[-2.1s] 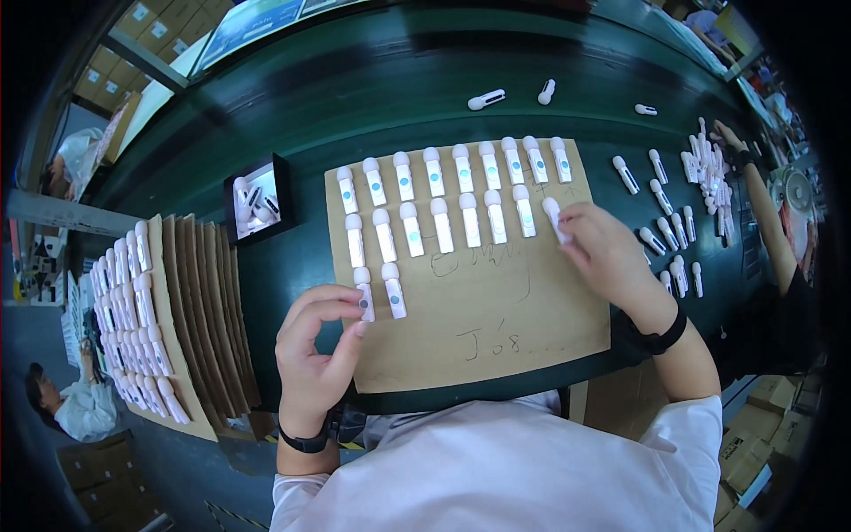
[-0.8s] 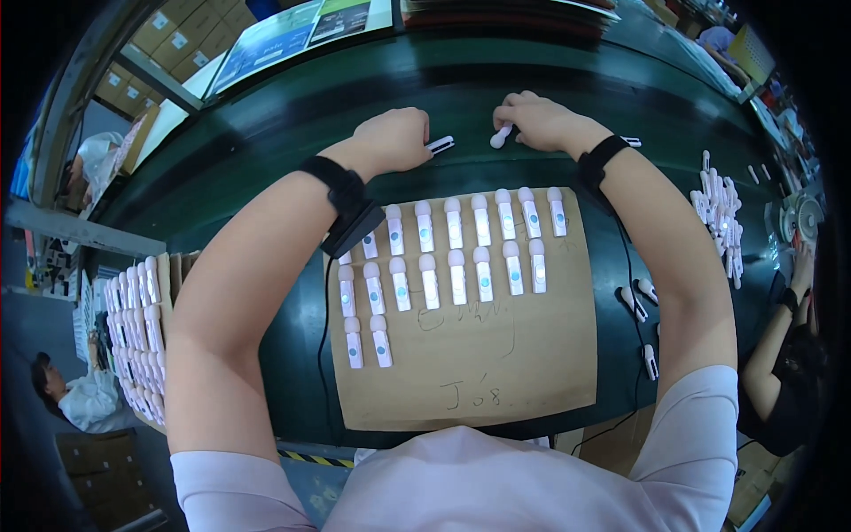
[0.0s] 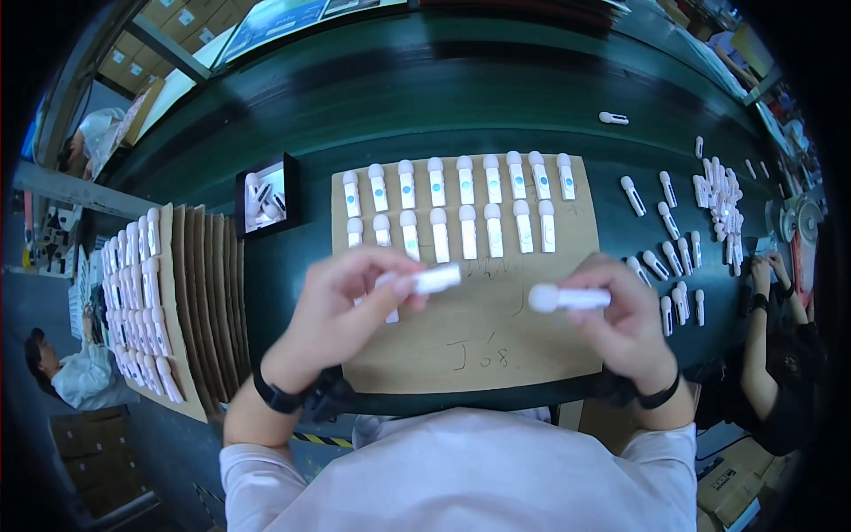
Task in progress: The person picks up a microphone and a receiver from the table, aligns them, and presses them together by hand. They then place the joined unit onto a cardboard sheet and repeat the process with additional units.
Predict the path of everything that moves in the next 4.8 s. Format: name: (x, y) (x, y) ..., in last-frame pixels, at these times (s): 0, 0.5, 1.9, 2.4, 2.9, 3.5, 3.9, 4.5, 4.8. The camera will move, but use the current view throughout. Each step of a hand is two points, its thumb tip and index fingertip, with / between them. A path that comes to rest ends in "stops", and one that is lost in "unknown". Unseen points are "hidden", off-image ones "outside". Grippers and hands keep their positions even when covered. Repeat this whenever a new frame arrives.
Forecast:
white mini microphone: (423, 281) (409, 355) (419, 361) (417, 349) (440, 354) (424, 313) (422, 299) (415, 284) (416, 290)
white mini microphone: (569, 298) (474, 366) (477, 358) (480, 357) (449, 355) (450, 303) (452, 306) (448, 286) (448, 289)
left hand: (408, 284)/(421, 263) (414, 369)/(412, 341) (421, 372)/(419, 349) (427, 357)/(425, 338) (439, 359)/(436, 341) (422, 327)/(420, 306) (427, 348)/(428, 334) (424, 335)/(428, 313) (379, 345)/(380, 319)
right hand: (568, 310)/(559, 289) (493, 365)/(497, 342) (488, 361)/(489, 341) (503, 357)/(503, 336) (473, 354)/(452, 331) (475, 314)/(465, 293) (472, 336)/(462, 322) (475, 322)/(464, 299) (590, 217)/(587, 190)

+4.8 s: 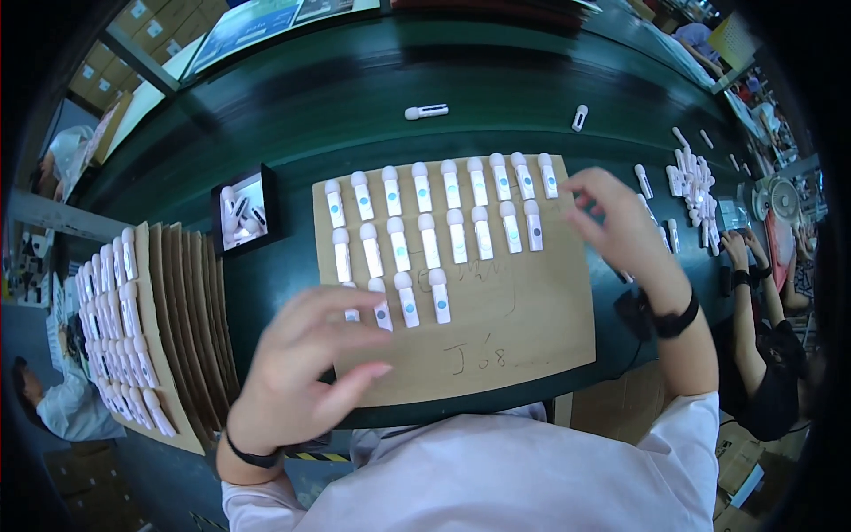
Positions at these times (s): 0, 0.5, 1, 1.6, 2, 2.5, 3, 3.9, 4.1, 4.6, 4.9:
white mini microphone: (425, 112) (425, 112) (390, 114) (380, 96) (346, 302) (409, 360) (424, 358) (432, 363) (433, 358) (463, 355) (469, 336)
white mini microphone: (580, 117) (562, 112) (557, 128) (633, 272) (583, 326) (521, 355) (519, 343) (509, 351) (506, 353) (485, 351) (490, 340)
left hand: (381, 361)/(382, 334) (362, 146)/(357, 137) (366, 131)/(363, 118) (335, 125)/(334, 113) (292, 310)/(294, 282) (371, 360)/(357, 340) (409, 371)/(402, 343) (433, 378)/(430, 354) (438, 371)/(434, 345) (449, 359)/(463, 338) (464, 349)/(474, 325)
right hand: (572, 214)/(568, 189) (555, 116)/(565, 110) (555, 139)/(546, 130) (577, 289)/(573, 265) (532, 333)/(533, 308) (483, 367)/(478, 342) (498, 361)/(498, 337) (497, 365)/(502, 343) (500, 364)/(502, 340) (494, 355)/(481, 336) (497, 349)/(495, 328)

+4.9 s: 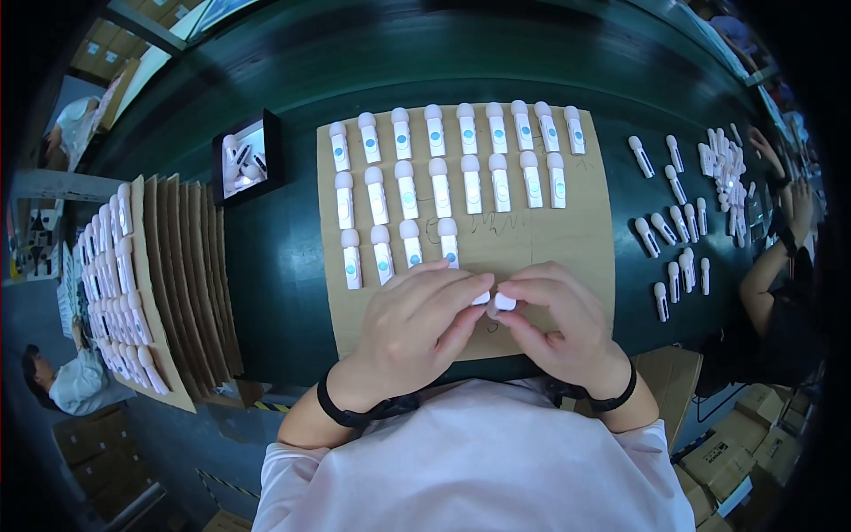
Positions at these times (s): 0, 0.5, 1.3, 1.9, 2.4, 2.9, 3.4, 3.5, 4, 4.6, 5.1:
white mini microphone: (480, 295) (485, 252) (476, 240) stops
white mini microphone: (503, 302) (518, 257) (511, 241) stops
white mini microphone: (646, 237) (646, 237) (646, 237) (628, 250) (518, 320) (512, 323) (506, 322) (506, 322) (507, 324) (544, 292) (587, 206)
left hand: (473, 310)/(487, 284) (492, 307)/(503, 282) (484, 292)/(489, 278) (473, 315)/(487, 299) (498, 342)/(500, 303) (494, 345)/(491, 303) (483, 332)/(493, 303) (483, 333)/(493, 303) (486, 329)/(497, 302) (473, 322)/(484, 299) (439, 319)/(441, 300)
right hand: (510, 313)/(509, 289) (533, 288)/(533, 276) (552, 276)/(555, 255) (628, 267)/(640, 255) (525, 326)/(537, 311) (515, 333)/(520, 307) (512, 334)/(517, 304) (513, 335)/(516, 305) (519, 333)/(518, 307) (550, 307)/(555, 288) (597, 233)/(596, 222)

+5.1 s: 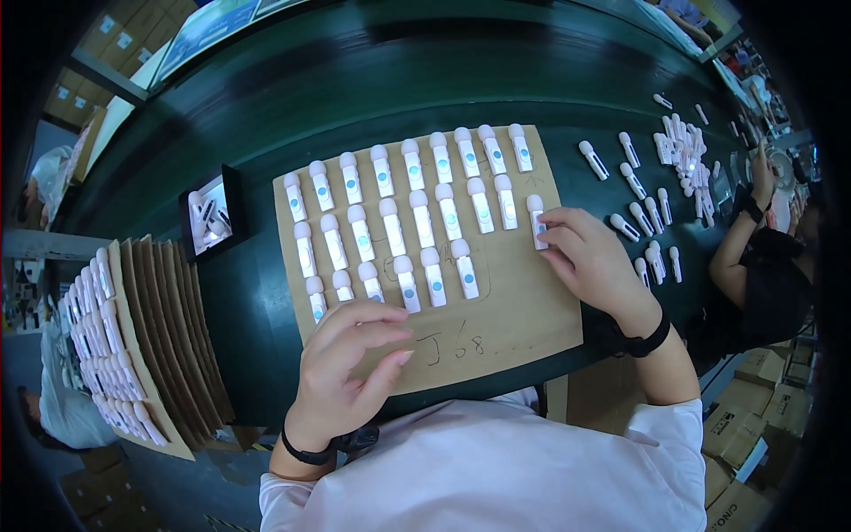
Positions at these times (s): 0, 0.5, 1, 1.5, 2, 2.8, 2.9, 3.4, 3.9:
white mini microphone: (537, 222) (535, 198) stops
white mini microphone: (593, 160) (593, 160) (595, 160) (496, 333) (471, 349) (463, 352) (461, 352) (481, 337) (499, 275)
left hand: (403, 353)/(401, 336) (400, 353)/(398, 337) (413, 347)/(413, 332) (462, 350)/(458, 318) (463, 367)/(455, 331) (461, 360)/(458, 341) (459, 358)/(456, 339) (455, 352)/(458, 332) (431, 357)/(433, 339)
right hand: (555, 244)/(552, 234) (551, 223)/(549, 210) (604, 173)/(604, 162) (525, 327)/(504, 313) (492, 359)/(490, 329) (486, 355)/(491, 330) (487, 353)/(492, 332) (494, 340)/(489, 322) (521, 303)/(516, 295)

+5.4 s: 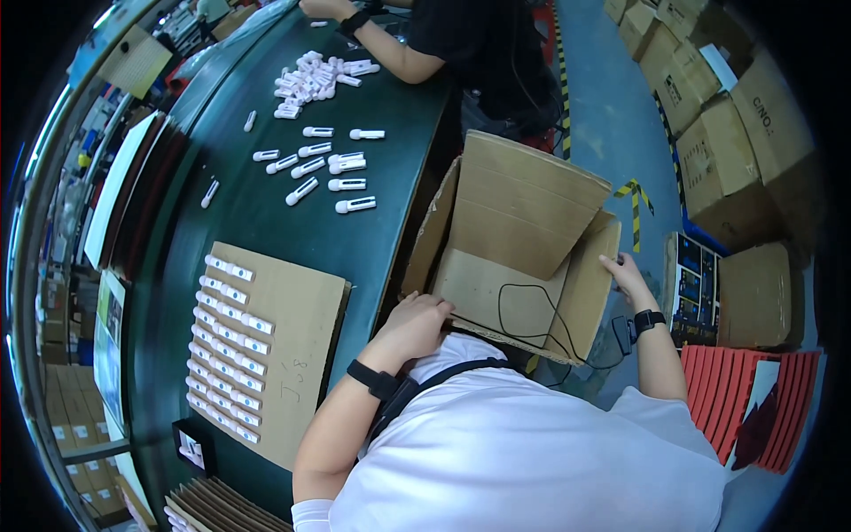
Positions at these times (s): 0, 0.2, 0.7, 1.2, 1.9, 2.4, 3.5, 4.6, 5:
white mini microphone: (209, 193) (209, 193) (209, 193) (209, 193) (209, 193) (197, 249) (258, 398) (251, 406) (248, 401)
open cardboard box: (512, 259) (516, 257) (521, 253) (356, 267) stops
left hand: (439, 325)/(448, 313) (431, 322)/(441, 310) (436, 324)/(437, 322) (438, 341)/(435, 314) (276, 456)/(270, 443) (252, 445)/(252, 440) (270, 412)/(249, 405) (271, 411)/(249, 403) (271, 407)/(251, 397)
right hand: (611, 254)/(620, 248) (600, 259)/(599, 251) (613, 240)/(613, 226) (569, 230)/(551, 233) (200, 231)/(196, 224) (205, 240)/(201, 236) (282, 396)/(262, 382) (275, 397)/(240, 394) (269, 396)/(238, 394)

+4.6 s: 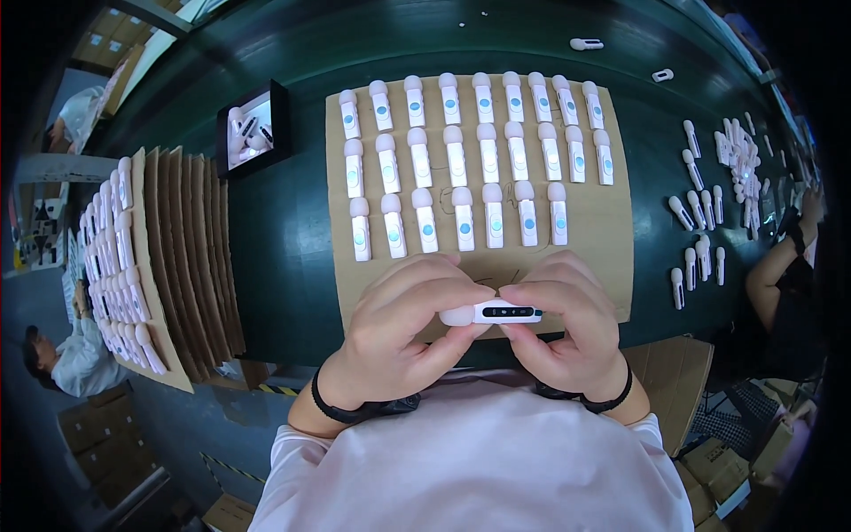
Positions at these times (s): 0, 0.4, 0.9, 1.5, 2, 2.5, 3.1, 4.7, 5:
white mini microphone: (492, 313) (500, 309) (541, 295) (587, 232) (584, 214) stops
white mini microphone: (586, 44) (586, 44) (586, 44) (586, 44) (586, 44) (494, 29) (507, 3) (403, 315) (407, 315)
white mini microphone: (662, 76) (662, 76) (662, 76) (662, 76) (662, 76) (601, 49) (628, 34) (337, 297) (400, 285)
left hand: (477, 322)/(481, 291) (481, 318)/(488, 287) (479, 319)/(491, 295) (421, 302)/(425, 278) (503, 260)/(505, 238) (482, 36)/(471, 39) (492, 22)/(481, 22) (422, 333)/(423, 306) (421, 335)/(419, 304)
right hand: (502, 320)/(506, 289) (508, 321)/(515, 297) (548, 309)/(548, 287) (594, 266)/(595, 257) (637, 208)/(637, 180) (610, 61)/(601, 51) (623, 43)/(613, 33) (504, 320)/(508, 292) (501, 319)/(501, 294)

